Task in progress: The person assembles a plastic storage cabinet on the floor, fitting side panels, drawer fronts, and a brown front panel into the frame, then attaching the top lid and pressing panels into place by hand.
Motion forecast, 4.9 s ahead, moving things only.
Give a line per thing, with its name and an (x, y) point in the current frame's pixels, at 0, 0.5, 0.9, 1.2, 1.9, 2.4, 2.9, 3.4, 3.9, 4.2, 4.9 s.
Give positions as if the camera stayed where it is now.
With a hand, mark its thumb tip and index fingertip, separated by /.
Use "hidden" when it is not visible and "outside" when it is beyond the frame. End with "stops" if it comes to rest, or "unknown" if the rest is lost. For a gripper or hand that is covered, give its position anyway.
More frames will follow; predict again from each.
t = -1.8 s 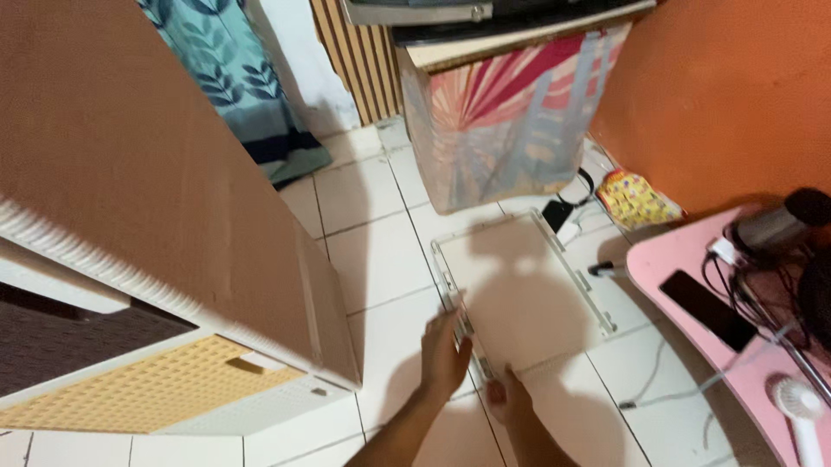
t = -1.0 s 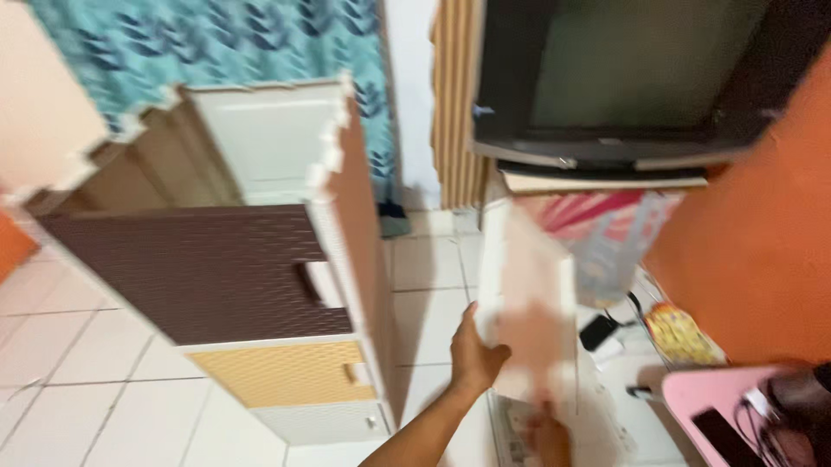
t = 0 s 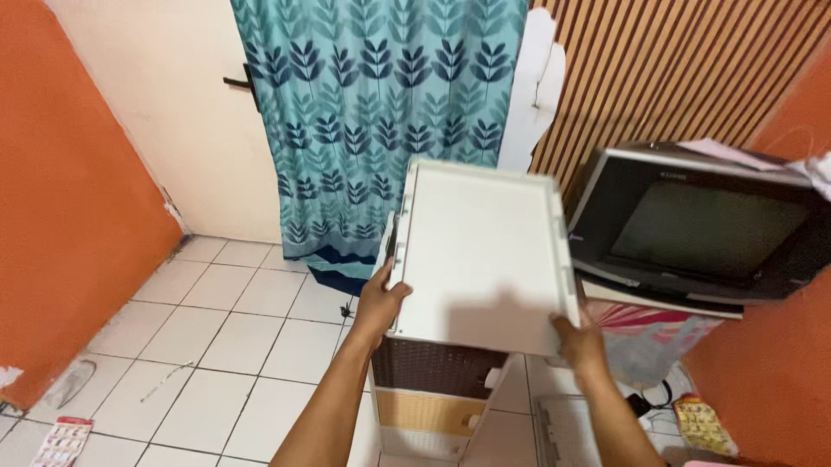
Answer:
white plastic lid panel: (483, 257) (459, 242) (455, 250) (451, 253) (448, 260) (448, 263) (448, 261) stops
left hand: (408, 283)/(394, 255) (391, 283)/(378, 260) (389, 282)/(379, 262) (388, 279)/(377, 258) (389, 281)/(376, 263) (392, 284)/(375, 268) (389, 286)/(371, 264) (427, 334)/(431, 298) (425, 330)/(434, 307) (425, 330)/(435, 307) (386, 271)/(367, 254)
right hand: (555, 309)/(553, 306) (527, 297)/(531, 278) (519, 299)/(525, 282) (515, 297)/(524, 280) (508, 301)/(519, 291) (509, 303)/(517, 291) (509, 312)/(521, 297) (512, 301)/(524, 286) (513, 305)/(522, 285) (513, 309)/(522, 287) (476, 316)/(497, 286)

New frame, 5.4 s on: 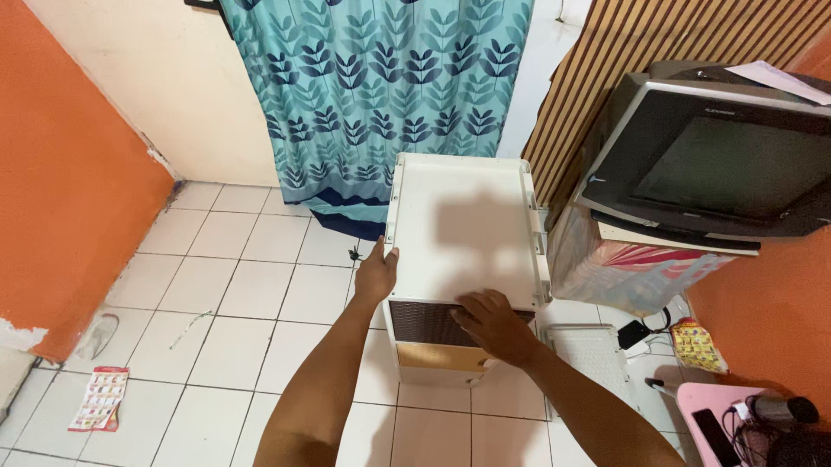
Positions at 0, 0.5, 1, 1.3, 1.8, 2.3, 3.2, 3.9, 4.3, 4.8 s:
white plastic lid panel: (465, 227) (464, 228) (462, 228) (465, 226) (463, 227) (465, 227) (466, 228) (466, 228) (461, 228) (459, 251)
plastic cabinet with brown and yellow doors: (444, 322) (444, 322) (444, 322) (444, 322) (444, 322) (444, 322) (444, 322) (456, 322) (461, 321) (436, 321)
left hand: (396, 251)/(380, 238) (397, 250)/(380, 238) (394, 249)/(378, 237) (393, 250)/(380, 236) (393, 251)/(377, 237) (398, 250)/(380, 235) (397, 249)/(381, 236) (397, 250)/(381, 237) (397, 262)/(381, 251) (407, 281)/(378, 267)
right hand: (465, 328)/(454, 311) (482, 327)/(481, 310) (487, 321)/(480, 312) (491, 321)/(481, 310) (494, 327)/(493, 297) (548, 269)/(549, 260) (525, 324)/(537, 261) (518, 308)/(543, 256) (528, 298)/(574, 255) (513, 280)/(534, 269)

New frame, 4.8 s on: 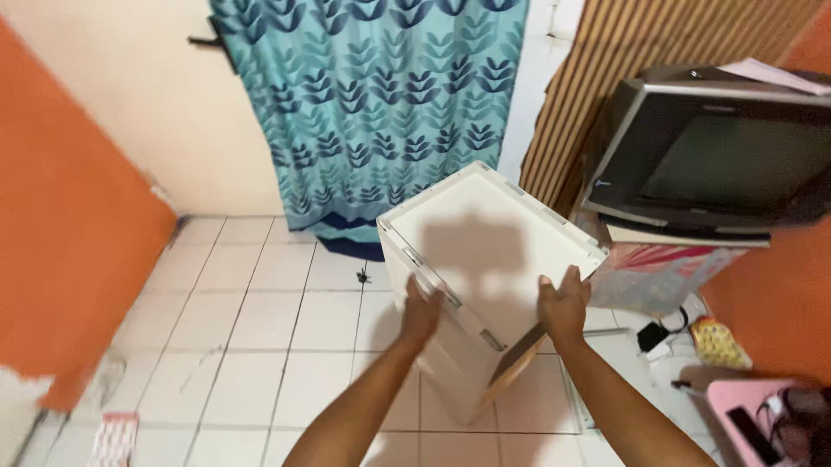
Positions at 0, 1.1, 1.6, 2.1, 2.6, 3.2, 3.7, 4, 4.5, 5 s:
white plastic lid panel: (490, 253) (475, 231) (470, 234) (475, 252) (497, 260) (488, 255) (486, 256) (489, 260) (490, 260) (504, 265)
plastic cabinet with brown and yellow doors: (473, 324) (441, 296) (439, 306) (460, 326) (461, 331) (447, 324) (444, 320) (444, 322) (445, 324) (467, 330)
left hand: (440, 287)/(409, 276) (394, 224)/(395, 208) (381, 246)/(382, 228) (419, 329)/(410, 316) (496, 381)/(492, 364) (425, 226)/(429, 230) (421, 231)/(422, 234) (431, 235)/(440, 237) (424, 237)/(425, 228) (431, 250)/(426, 229)
right hand: (547, 277)/(566, 266) (439, 295)/(452, 267) (459, 319)/(457, 279) (532, 318)/(558, 294) (513, 321)/(538, 321) (502, 331)/(547, 346) (499, 322)/(548, 348) (497, 325)/(546, 346) (499, 341)/(543, 355) (559, 311)/(576, 281)

